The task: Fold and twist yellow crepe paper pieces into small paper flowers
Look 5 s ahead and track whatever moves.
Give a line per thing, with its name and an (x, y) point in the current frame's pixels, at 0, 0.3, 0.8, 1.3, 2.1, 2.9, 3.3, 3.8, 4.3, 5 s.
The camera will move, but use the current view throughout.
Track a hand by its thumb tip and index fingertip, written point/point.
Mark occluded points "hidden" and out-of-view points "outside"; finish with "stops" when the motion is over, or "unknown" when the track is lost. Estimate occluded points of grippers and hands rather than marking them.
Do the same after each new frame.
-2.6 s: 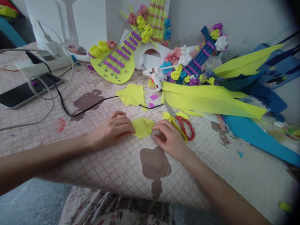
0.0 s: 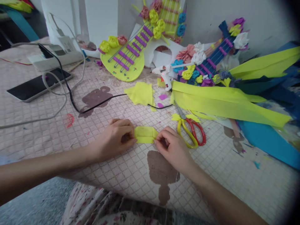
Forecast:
left hand: (134, 137)/(131, 140) (133, 138)/(131, 140) (134, 140)/(131, 141) (134, 139)/(131, 141) (135, 138)/(131, 140) (134, 137)/(137, 138) (142, 140)/(135, 138) (132, 138)/(138, 142) (134, 138)/(138, 140) (152, 126)/(155, 123)
right hand: (158, 141)/(160, 145) (158, 141)/(159, 144) (158, 142)/(160, 144) (157, 141)/(159, 145) (156, 140)/(159, 143) (155, 140)/(154, 141) (151, 141)/(154, 140) (160, 141)/(155, 141) (160, 141)/(155, 140) (163, 136)/(162, 135)

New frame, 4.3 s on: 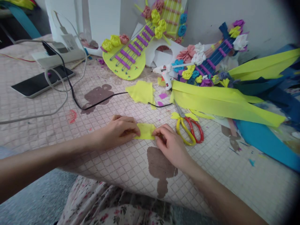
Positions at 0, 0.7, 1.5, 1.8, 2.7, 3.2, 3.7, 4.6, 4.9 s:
yellow crepe paper piece: (146, 131) (144, 133) (143, 137) (143, 137) (151, 127) (153, 123) (147, 132) stops
left hand: (134, 135)/(138, 137) (152, 123)/(155, 120) (154, 133)/(154, 131) (152, 131)/(153, 130) (149, 119)/(150, 113) (149, 116)/(149, 114) (136, 129)/(142, 129) (136, 140)/(141, 135) (138, 139)/(140, 134)
right hand: (159, 138)/(154, 137) (163, 133)/(161, 132) (163, 132)/(161, 130) (163, 132)/(162, 128) (164, 133)/(164, 130) (163, 134)/(161, 130) (163, 137)/(156, 138) (161, 137)/(157, 140) (161, 137)/(161, 139)

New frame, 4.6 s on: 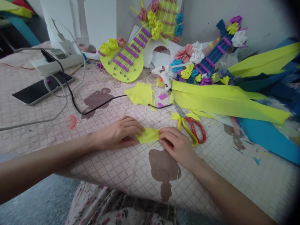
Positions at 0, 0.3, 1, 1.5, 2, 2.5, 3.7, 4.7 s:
left hand: (137, 143)/(142, 138) (139, 142)/(141, 137) (138, 135)/(139, 137) (138, 134)/(138, 136) (140, 134)/(138, 136) (139, 133)/(137, 136) (139, 133)/(136, 136) (139, 134)/(145, 132)
right hand: (163, 139)/(159, 142) (163, 139)/(162, 141) (163, 140)/(162, 140) (162, 138)/(162, 140) (162, 138)/(162, 139) (161, 138)/(162, 139) (162, 137)/(163, 140) (162, 138)/(157, 134)

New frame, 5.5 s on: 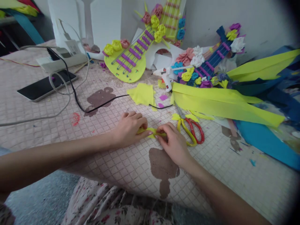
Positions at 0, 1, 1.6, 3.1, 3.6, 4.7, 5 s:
left hand: (150, 133)/(143, 129) (142, 135)/(143, 134) (145, 135)/(144, 133) (141, 127)/(137, 129) (138, 126)/(138, 127) (154, 131)/(151, 132) (154, 131)/(153, 133)
right hand: (158, 135)/(158, 134) (158, 140)/(156, 135) (161, 136)/(156, 134) (161, 131)/(162, 133) (160, 131)/(162, 131) (159, 134)/(163, 127) (156, 134)/(157, 136)

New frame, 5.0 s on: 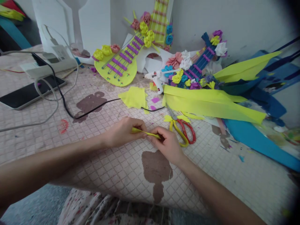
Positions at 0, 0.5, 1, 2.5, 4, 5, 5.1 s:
left hand: (146, 135)/(146, 136) (144, 132)/(141, 132) (147, 134)/(146, 134) (147, 133)/(147, 132) (136, 132)/(142, 124) (143, 133)/(142, 126) (144, 135)/(142, 128)
right hand: (149, 137)/(150, 139) (156, 131)/(151, 130) (153, 132)/(154, 135) stops

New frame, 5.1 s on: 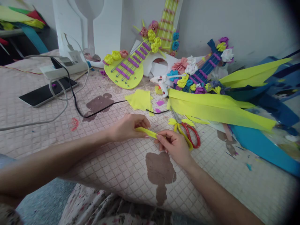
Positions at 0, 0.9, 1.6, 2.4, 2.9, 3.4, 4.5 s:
yellow crepe paper piece: (149, 133) (150, 133) (175, 116) (182, 120) (177, 120) (178, 120) (188, 119)
scissors with red and yellow handles: (184, 131) (184, 131) (182, 131) (213, 120) (187, 126) (185, 128) (185, 130)
left hand: (149, 136)/(148, 129) (146, 130)/(147, 128) (169, 117)/(172, 117) (172, 119)/(176, 120) (173, 119)/(176, 116) (171, 119)/(175, 117) (140, 109)/(140, 112)
right hand: (158, 136)/(156, 138) (160, 135)/(156, 135) (182, 134)/(183, 125) (212, 124)/(218, 118) (190, 132)/(193, 123) (187, 134)/(189, 126) (161, 139)/(155, 137)

